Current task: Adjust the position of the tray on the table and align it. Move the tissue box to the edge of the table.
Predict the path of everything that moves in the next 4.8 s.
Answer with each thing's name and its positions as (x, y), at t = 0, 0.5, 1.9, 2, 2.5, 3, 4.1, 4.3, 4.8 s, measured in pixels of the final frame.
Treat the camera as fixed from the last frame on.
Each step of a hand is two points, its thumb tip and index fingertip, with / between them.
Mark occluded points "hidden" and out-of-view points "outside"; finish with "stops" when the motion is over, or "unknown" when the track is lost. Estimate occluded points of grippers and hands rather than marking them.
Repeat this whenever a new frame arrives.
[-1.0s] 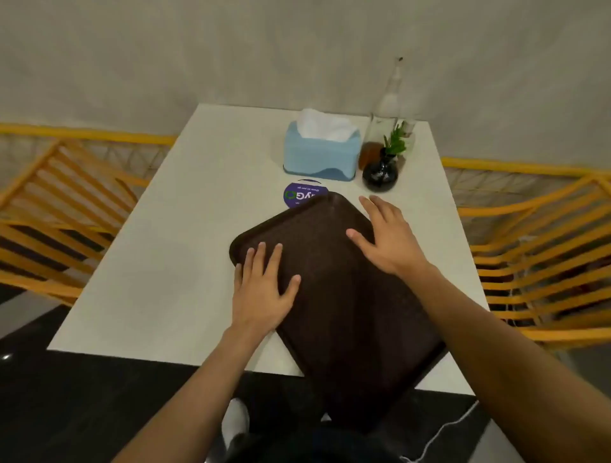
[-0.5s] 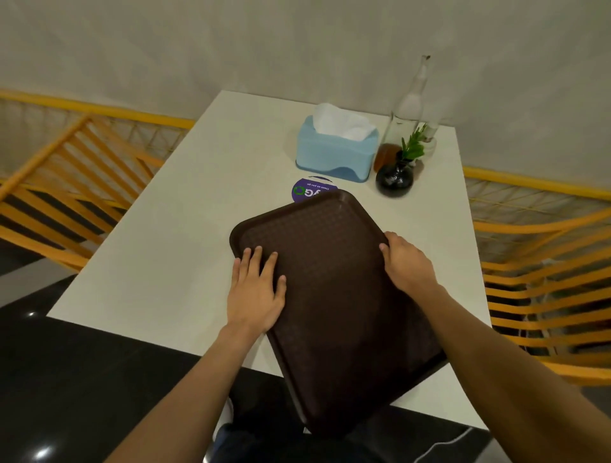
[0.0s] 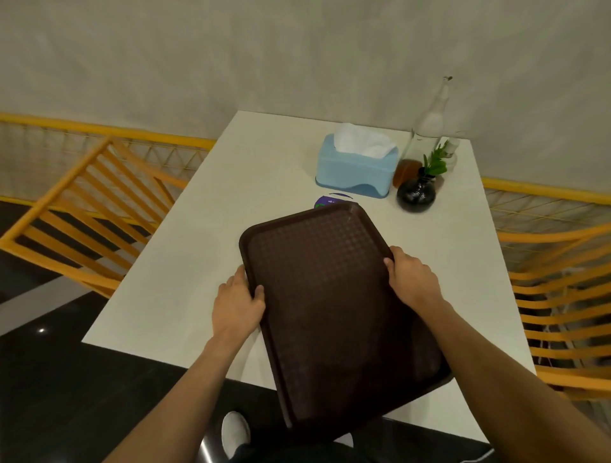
dark brown plastic tray: (332, 304) (284, 291) (215, 257) (214, 260) (231, 243) (230, 245) (228, 240) stops
left hand: (259, 284)/(248, 267) (218, 270)/(218, 249) (162, 237)/(157, 217) (165, 249)/(159, 224) (184, 236)/(176, 210) (183, 238)/(174, 212) (185, 223)/(186, 201) (215, 213)/(221, 191) (324, 173)/(301, 142)
right hand: (387, 258)/(392, 254) (348, 264)/(357, 253) (261, 259)/(287, 239) (258, 264)/(286, 245) (271, 250)/(301, 229) (267, 251)/(300, 232) (271, 250)/(302, 232) (295, 236)/(324, 217) (360, 170)/(391, 149)

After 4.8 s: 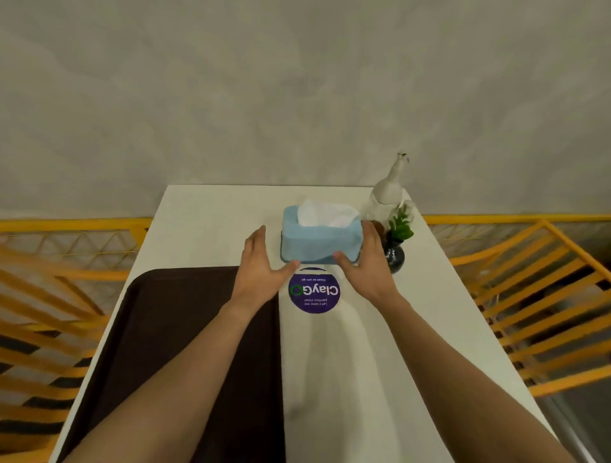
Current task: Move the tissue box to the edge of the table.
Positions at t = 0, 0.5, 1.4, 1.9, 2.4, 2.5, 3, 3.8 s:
light blue tissue box: (322, 234) (320, 234) (301, 221) (228, 217) (188, 206) (185, 203) (188, 185) (196, 183)
left hand: (300, 261)/(264, 227) (319, 255)/(284, 222) (294, 239)/(269, 213) (216, 234)/(188, 205) (167, 221)/(148, 193) (164, 217)/(144, 188) (167, 202)/(150, 174) (175, 197)/(161, 173)
right hand: (336, 250)/(360, 223) (335, 248)/(359, 222) (317, 240)/(339, 211) (243, 234)/(263, 203) (195, 222)/(227, 196) (191, 219)/(219, 192) (197, 195)/(220, 174) (202, 194)/(225, 175)

